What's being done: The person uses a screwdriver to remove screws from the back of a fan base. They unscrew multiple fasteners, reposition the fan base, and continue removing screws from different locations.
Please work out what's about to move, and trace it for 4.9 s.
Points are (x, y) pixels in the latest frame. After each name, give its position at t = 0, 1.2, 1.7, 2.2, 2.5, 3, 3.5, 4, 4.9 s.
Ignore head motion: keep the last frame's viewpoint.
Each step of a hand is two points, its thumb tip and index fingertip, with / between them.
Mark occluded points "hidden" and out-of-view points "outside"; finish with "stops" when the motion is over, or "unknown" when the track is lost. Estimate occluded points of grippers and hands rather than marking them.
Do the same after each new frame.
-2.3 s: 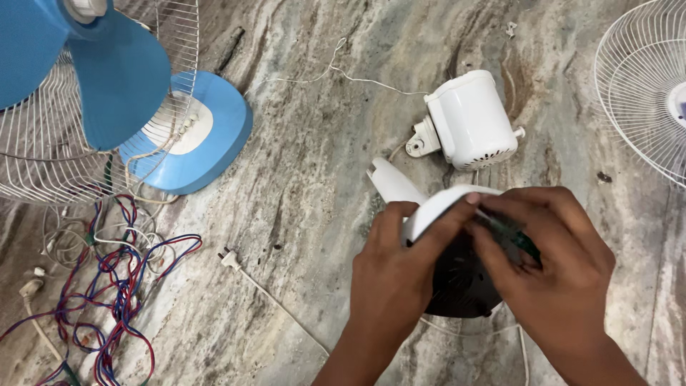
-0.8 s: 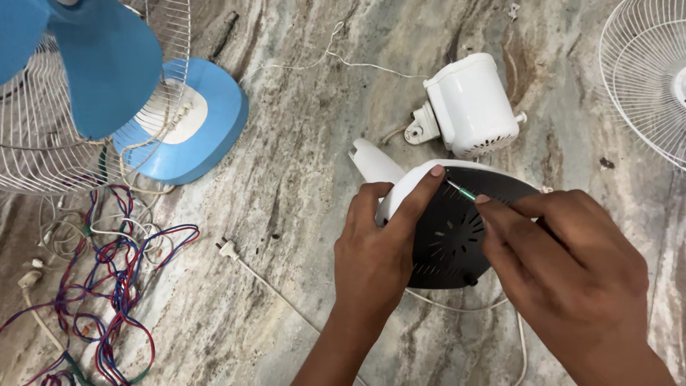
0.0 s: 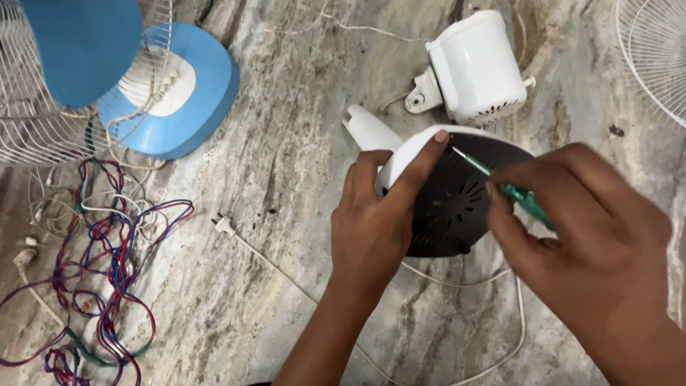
green-handled screwdriver: (508, 189) (495, 175) (469, 166) (483, 171) (471, 163) (475, 175) (475, 169) (472, 178) (484, 170)
white fan base with black bottom plate: (439, 187) (429, 176) (419, 174) stops
left hand: (407, 184)/(438, 137) (399, 177)/(425, 132) (387, 176)/(412, 129) stops
right hand: (501, 194)/(515, 182) (494, 190)/(512, 155) (478, 178)/(487, 172) (485, 193)/(513, 169) (485, 193)/(499, 174) (463, 215)/(504, 170) (494, 200)/(511, 177) (489, 218)/(508, 187) (500, 186)/(527, 155)

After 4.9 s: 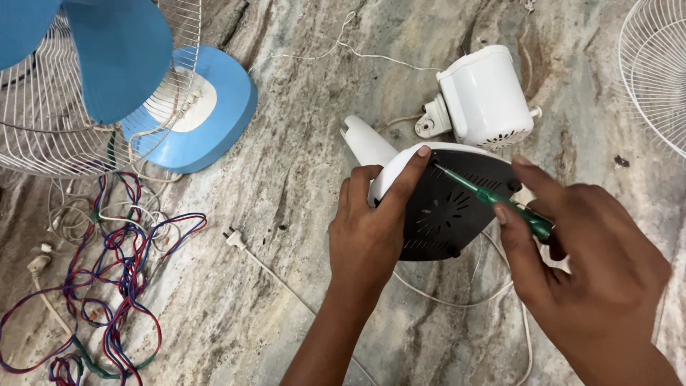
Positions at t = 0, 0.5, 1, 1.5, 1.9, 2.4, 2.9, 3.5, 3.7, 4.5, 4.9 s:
green-handled screwdriver: (491, 197) (474, 204) (486, 203) (489, 199) (477, 204) (487, 198) (485, 195) (481, 199) stops
right hand: (506, 213)/(532, 185) (514, 258)/(499, 219) (495, 226)/(524, 222) (499, 224)/(527, 209) (495, 245)/(504, 221) (499, 229)/(525, 208) (501, 221)/(516, 204) (496, 223)/(510, 209) (496, 225)/(510, 212) (494, 229)/(509, 211) (499, 222)/(504, 192)

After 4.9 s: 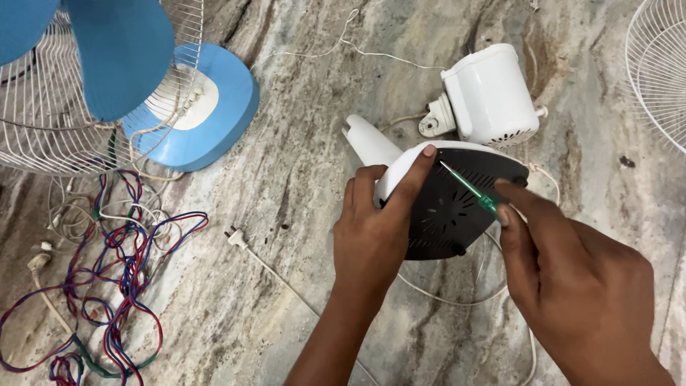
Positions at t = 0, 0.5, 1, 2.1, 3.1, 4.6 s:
right hand: (504, 221)/(509, 191) (485, 218)/(499, 199) (486, 212)/(502, 192) (483, 216)/(496, 198) stops

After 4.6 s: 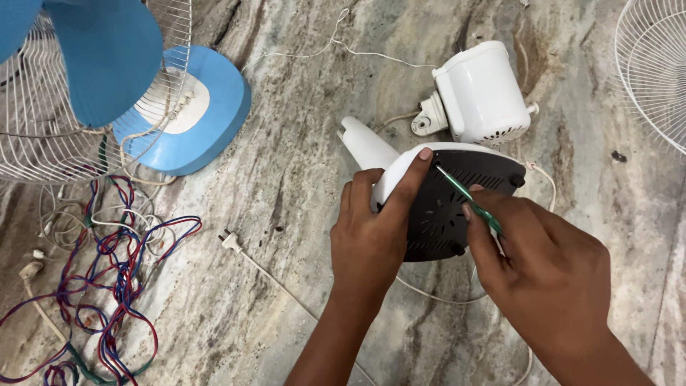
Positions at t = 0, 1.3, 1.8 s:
green-handled screwdriver: (478, 209) (466, 204) (459, 195)

